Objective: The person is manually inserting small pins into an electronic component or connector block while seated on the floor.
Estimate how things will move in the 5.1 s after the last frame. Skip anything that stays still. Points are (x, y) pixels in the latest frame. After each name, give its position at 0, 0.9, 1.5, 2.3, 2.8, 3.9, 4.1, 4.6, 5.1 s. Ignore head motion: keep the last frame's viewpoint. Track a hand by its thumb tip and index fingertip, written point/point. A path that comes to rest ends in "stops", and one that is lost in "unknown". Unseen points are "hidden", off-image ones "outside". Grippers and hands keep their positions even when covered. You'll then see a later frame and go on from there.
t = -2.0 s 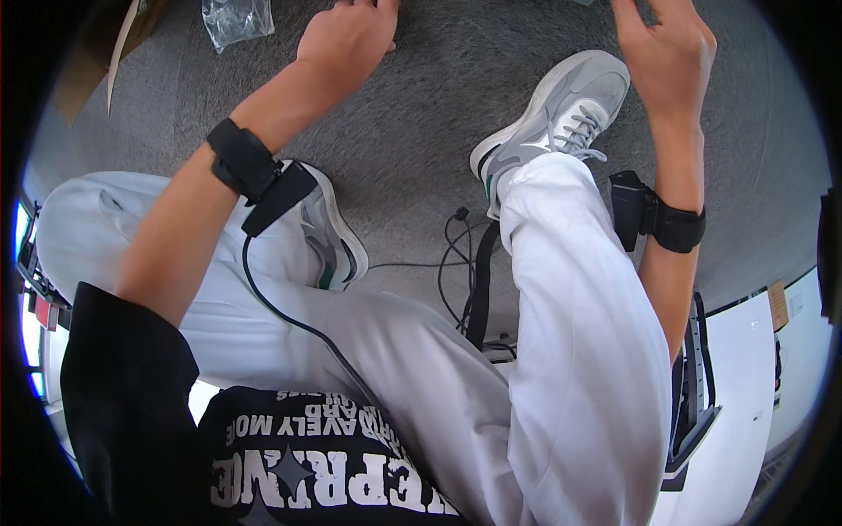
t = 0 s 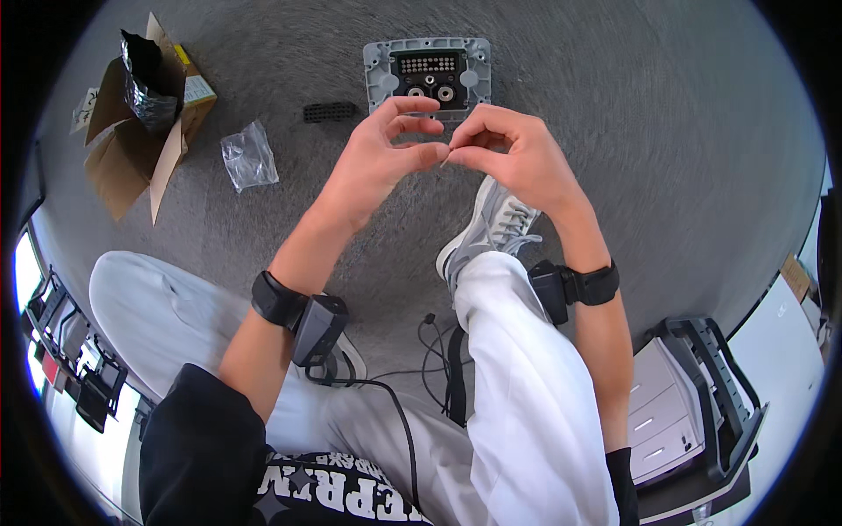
grey connector housing with black insert: (428, 76) (428, 76) (428, 76) (428, 76) (428, 76) (428, 76) (428, 76) (413, 78) (371, 115)
black perforated plastic block: (330, 112) (330, 112) (330, 112) (330, 112) (330, 112) (340, 110) (335, 111) (347, 122) (294, 140)
small metal pin: (446, 159) (436, 66) hidden hidden hidden hidden hidden hidden hidden
small metal pin: hidden (371, 150) (370, 149) (403, 133) (426, 85) hidden hidden hidden hidden
left hand: (442, 144)/(434, 103) (346, 121)/(358, 117) (378, 155)/(360, 140) (408, 137)/(407, 144) (372, 105)/(385, 118) (311, 108)/(305, 107) (326, 109)/(307, 102) (340, 136)/(324, 115) (271, 155)/(276, 143)
right hand: (453, 153)/(455, 144) (444, 58)/(445, 56) (465, 53)/(461, 51) (416, 124)/(414, 118) (442, 81)/(444, 76) (450, 62)/(454, 58) (459, 54)/(479, 38) (443, 38)/(434, 7) (398, 63)/(395, 42)

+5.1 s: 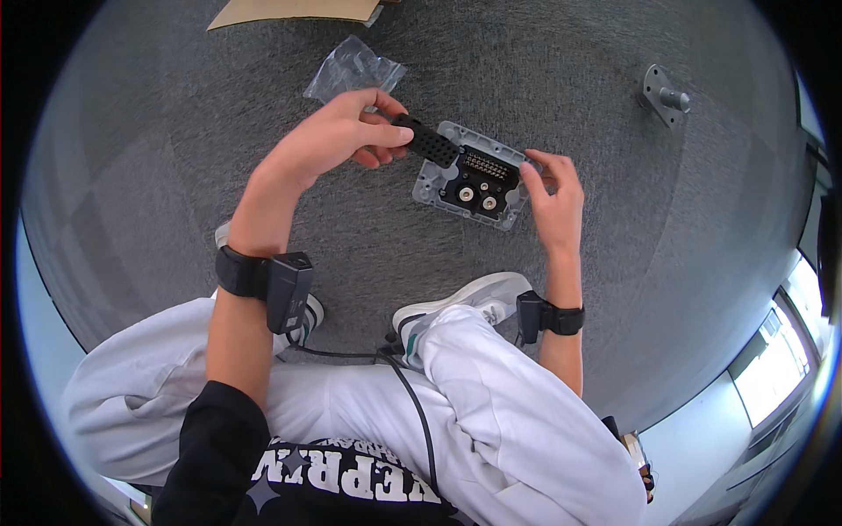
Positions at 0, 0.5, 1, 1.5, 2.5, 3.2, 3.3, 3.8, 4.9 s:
black perforated plastic block: (428, 142) (490, 168) (491, 169) (486, 167) stops
left hand: (408, 134)/(402, 118) (469, 169)/(459, 153) (463, 162)/(452, 153) (467, 158)/(453, 162) (455, 163)/(436, 126) (464, 164)/(441, 137) (465, 166)/(441, 137) (464, 166)/(442, 132) (469, 160)/(444, 127)
right hand: (519, 165)/(528, 148) (513, 175)/(529, 146) (507, 178)/(516, 167) (501, 170)/(507, 162) (496, 166)/(517, 154) (493, 176)/(522, 159) (493, 177)/(521, 160) (494, 177)/(520, 161) (493, 172)/(525, 149)

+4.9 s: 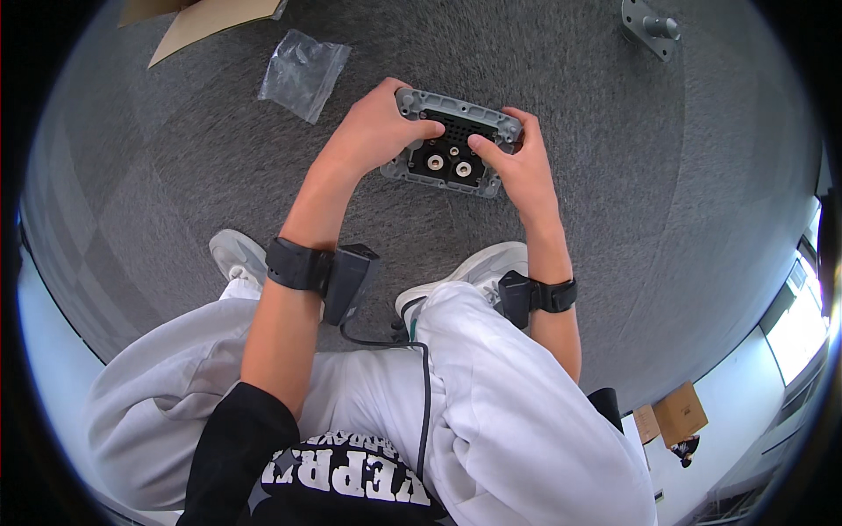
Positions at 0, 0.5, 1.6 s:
left hand: (440, 127)/(413, 98) (442, 129)/(412, 95) (439, 133)/(439, 80)
right hand: (470, 137)/(505, 108) (473, 139)/(504, 117) (476, 145)/(485, 116)

